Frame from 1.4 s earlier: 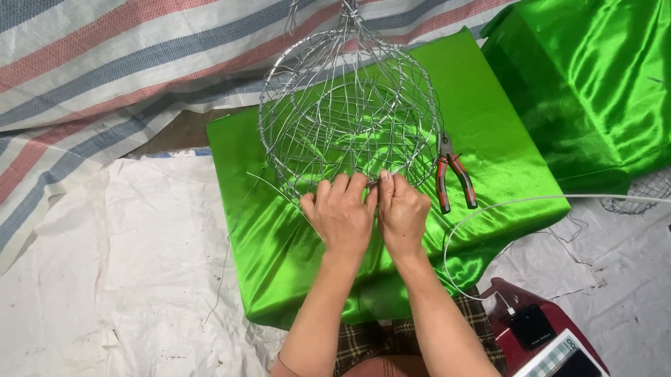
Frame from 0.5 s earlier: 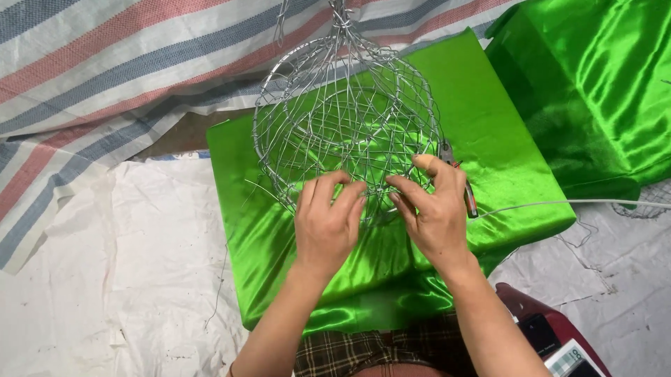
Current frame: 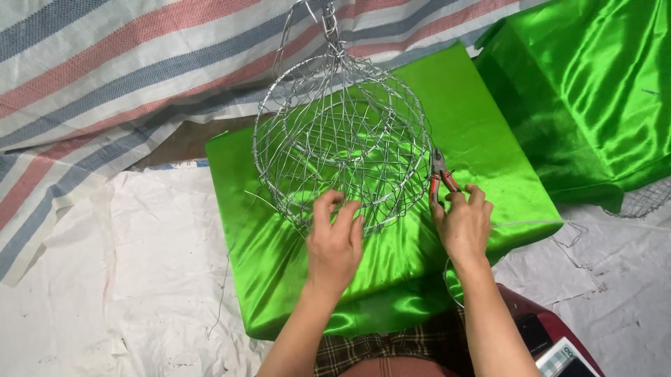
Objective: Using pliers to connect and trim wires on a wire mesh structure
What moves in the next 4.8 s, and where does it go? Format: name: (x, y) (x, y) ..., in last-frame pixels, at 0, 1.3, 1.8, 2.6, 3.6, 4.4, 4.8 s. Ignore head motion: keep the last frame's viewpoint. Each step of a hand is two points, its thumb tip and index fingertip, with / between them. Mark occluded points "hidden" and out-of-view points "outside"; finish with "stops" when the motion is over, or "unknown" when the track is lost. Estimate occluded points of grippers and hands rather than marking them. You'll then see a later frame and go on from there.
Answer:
wire mesh basket: (342, 141) (346, 134) (348, 133) (351, 131) (353, 133) stops
red and black pliers: (441, 175) (400, 254) (393, 243) (405, 234) (405, 234) (410, 236) (426, 239)
left hand: (358, 213)/(359, 205) (368, 217)/(361, 203) (360, 219)/(358, 207) (371, 212)/(362, 206) (371, 216)/(363, 208) (377, 215)/(365, 207) (388, 212)/(359, 211)
right hand: (439, 206)/(449, 200) (420, 305)/(419, 287) (419, 284)/(413, 272) (431, 270)/(424, 259) (422, 283)/(412, 267) (417, 280)/(413, 273) (438, 295)/(438, 278)

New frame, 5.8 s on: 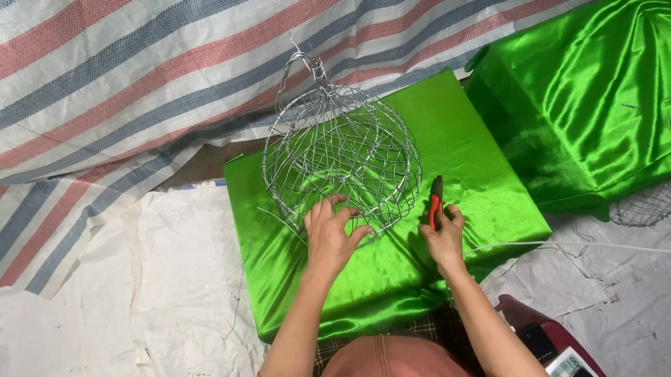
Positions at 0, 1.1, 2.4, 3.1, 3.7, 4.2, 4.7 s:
left hand: (369, 228)/(358, 217) (365, 201)/(358, 221) (350, 158)/(323, 148) (348, 159)/(329, 145) (364, 159)/(339, 158) (355, 154)/(335, 150) (348, 156)/(334, 148)
right hand: (418, 228)/(427, 217) (365, 237)/(363, 234) (383, 225)/(380, 210) (380, 205)/(377, 195) (387, 240)/(377, 231) (367, 230)/(377, 200) (383, 229)/(368, 219)

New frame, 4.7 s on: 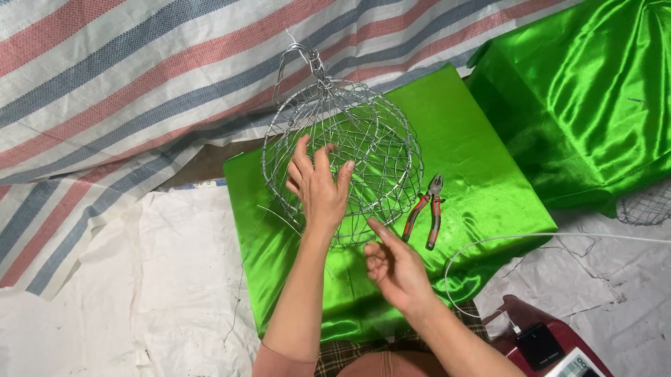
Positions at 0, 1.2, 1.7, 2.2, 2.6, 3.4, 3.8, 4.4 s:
left hand: (349, 156)/(336, 149) (344, 157)/(331, 145) (388, 260)/(382, 245) (352, 289)/(355, 289) (259, 304)/(258, 305) (245, 299)/(248, 299) (253, 313)/(257, 292) (259, 341)/(267, 322)
right hand: (386, 232)/(371, 221) (380, 190)/(362, 193) (411, 245)/(361, 218) (387, 250)/(372, 235) (386, 256)/(376, 253) (374, 272)/(367, 265) (371, 275)/(363, 269) (373, 277)/(366, 270)

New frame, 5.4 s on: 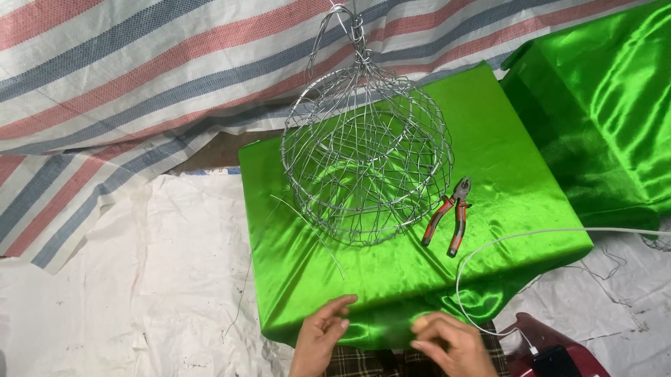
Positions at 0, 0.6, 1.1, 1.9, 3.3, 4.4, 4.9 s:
left hand: (347, 329)/(353, 299) (374, 289)/(375, 268) (354, 260)/(352, 244) (365, 219)/(346, 197) (354, 202)/(322, 159) (353, 196)/(307, 158) (329, 272)/(298, 255)
right hand: (415, 347)/(426, 346) (576, 337)/(586, 316) (423, 267)/(420, 251) (397, 244)/(393, 229) (389, 211)/(386, 210) (393, 277)/(393, 260) (387, 286)/(385, 276)

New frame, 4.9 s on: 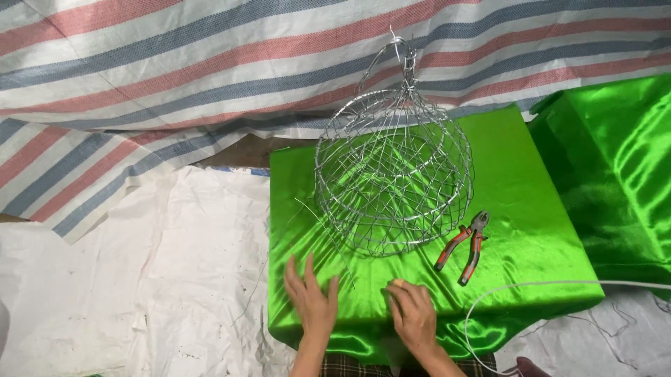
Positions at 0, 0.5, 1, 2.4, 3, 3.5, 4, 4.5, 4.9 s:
left hand: (337, 275)/(310, 254) (339, 292)/(323, 278) (337, 300)/(325, 284) (397, 267)/(391, 252) (408, 257)/(391, 251) (414, 248)/(394, 239) (396, 247)/(385, 238) (395, 250)/(382, 231) (388, 255)/(383, 235)
right hand: (389, 298)/(389, 288) (388, 304)/(387, 297) (388, 302)/(387, 296) (429, 268)/(429, 256) (426, 260)/(419, 256) (419, 241)/(413, 254) (417, 242)/(411, 248) (408, 255)/(402, 246) (399, 246)/(389, 243)

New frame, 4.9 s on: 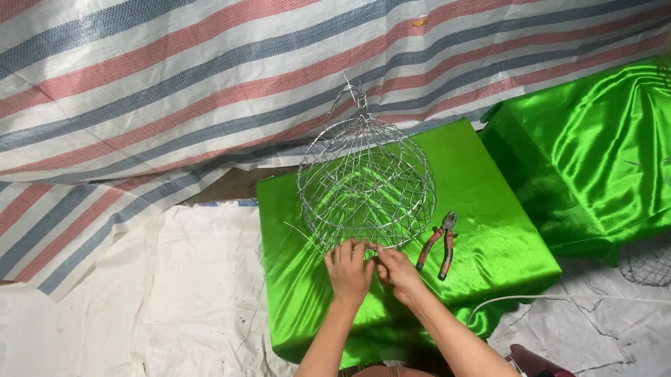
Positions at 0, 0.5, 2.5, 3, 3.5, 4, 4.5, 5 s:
short thin wire piece: (318, 247) (318, 247) (364, 371) (376, 373) (369, 372) (389, 327) (388, 328) (391, 321)
right hand: (379, 249)/(370, 249) (376, 250)/(371, 250) (373, 367)/(379, 359) (396, 369)/(396, 369) (396, 369)/(390, 364) (407, 331)/(401, 318) (408, 328)/(403, 327) (408, 318)/(404, 312)

